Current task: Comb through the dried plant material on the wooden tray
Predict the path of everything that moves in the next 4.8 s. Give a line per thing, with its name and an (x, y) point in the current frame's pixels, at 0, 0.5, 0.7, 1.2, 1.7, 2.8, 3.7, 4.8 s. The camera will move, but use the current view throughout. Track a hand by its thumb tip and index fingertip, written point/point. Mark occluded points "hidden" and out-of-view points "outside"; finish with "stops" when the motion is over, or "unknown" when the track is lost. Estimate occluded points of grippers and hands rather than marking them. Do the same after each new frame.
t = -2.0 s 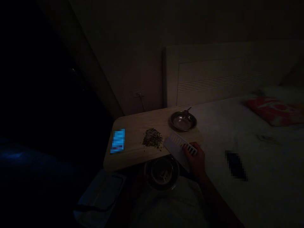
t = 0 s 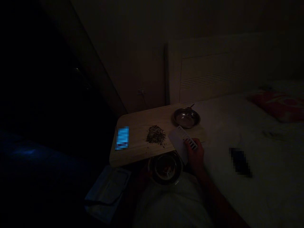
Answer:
white plastic comb scraper: (182, 142) (176, 142) (176, 142) (175, 143) (181, 142) (182, 147) (184, 146) (181, 147)
right hand: (186, 141)/(189, 143) (180, 141)/(182, 143) (180, 142)/(181, 144) (179, 141)/(181, 143) (185, 141)/(187, 143) (185, 145)/(188, 147) (187, 144)/(189, 146) (185, 146)/(187, 147)

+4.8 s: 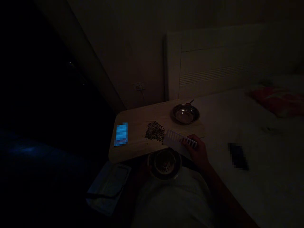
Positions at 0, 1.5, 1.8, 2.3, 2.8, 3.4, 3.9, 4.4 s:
white plastic comb scraper: (180, 142) (181, 141) (179, 142) (179, 142) (176, 141) (186, 136) (185, 136) (179, 144)
right hand: (183, 141)/(186, 143) (183, 140)/(187, 141) (183, 140)/(186, 142) (183, 140)/(186, 142) (179, 140)/(182, 140) (192, 133)/(195, 135) (191, 134)/(193, 135) (184, 145)/(185, 141)

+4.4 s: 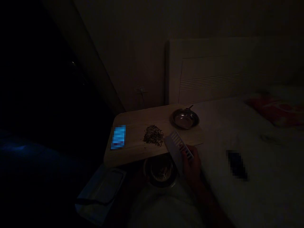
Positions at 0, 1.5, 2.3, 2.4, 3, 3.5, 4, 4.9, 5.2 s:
white plastic comb scraper: (178, 150) (177, 146) (181, 144) (181, 144) (188, 134) (176, 137) (177, 136) (178, 138) (177, 139)
right hand: (183, 152)/(184, 148) (182, 148)/(183, 144) (186, 147)/(186, 144) (186, 146)/(187, 143) (192, 138)/(194, 136) (183, 141)/(181, 138) (182, 139)/(182, 136) (183, 139)/(183, 139) (182, 140)/(183, 141)

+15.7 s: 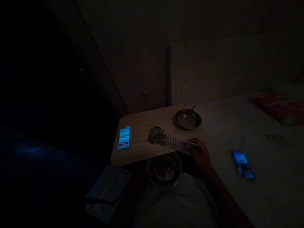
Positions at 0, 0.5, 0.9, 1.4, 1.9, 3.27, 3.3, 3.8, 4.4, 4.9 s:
white plastic comb scraper: (181, 145) (180, 147) (179, 149) (182, 147) (186, 142) (181, 139) (180, 139) (179, 136) (180, 137) (181, 139)
right hand: (187, 145)/(187, 145) (187, 146)/(187, 146) (185, 148)/(185, 148) (187, 145)/(189, 145) (192, 142)/(192, 142) (184, 139)/(184, 139) (184, 139)/(184, 139) (183, 136)/(183, 138) (184, 137)/(184, 138) (184, 138)/(185, 140)

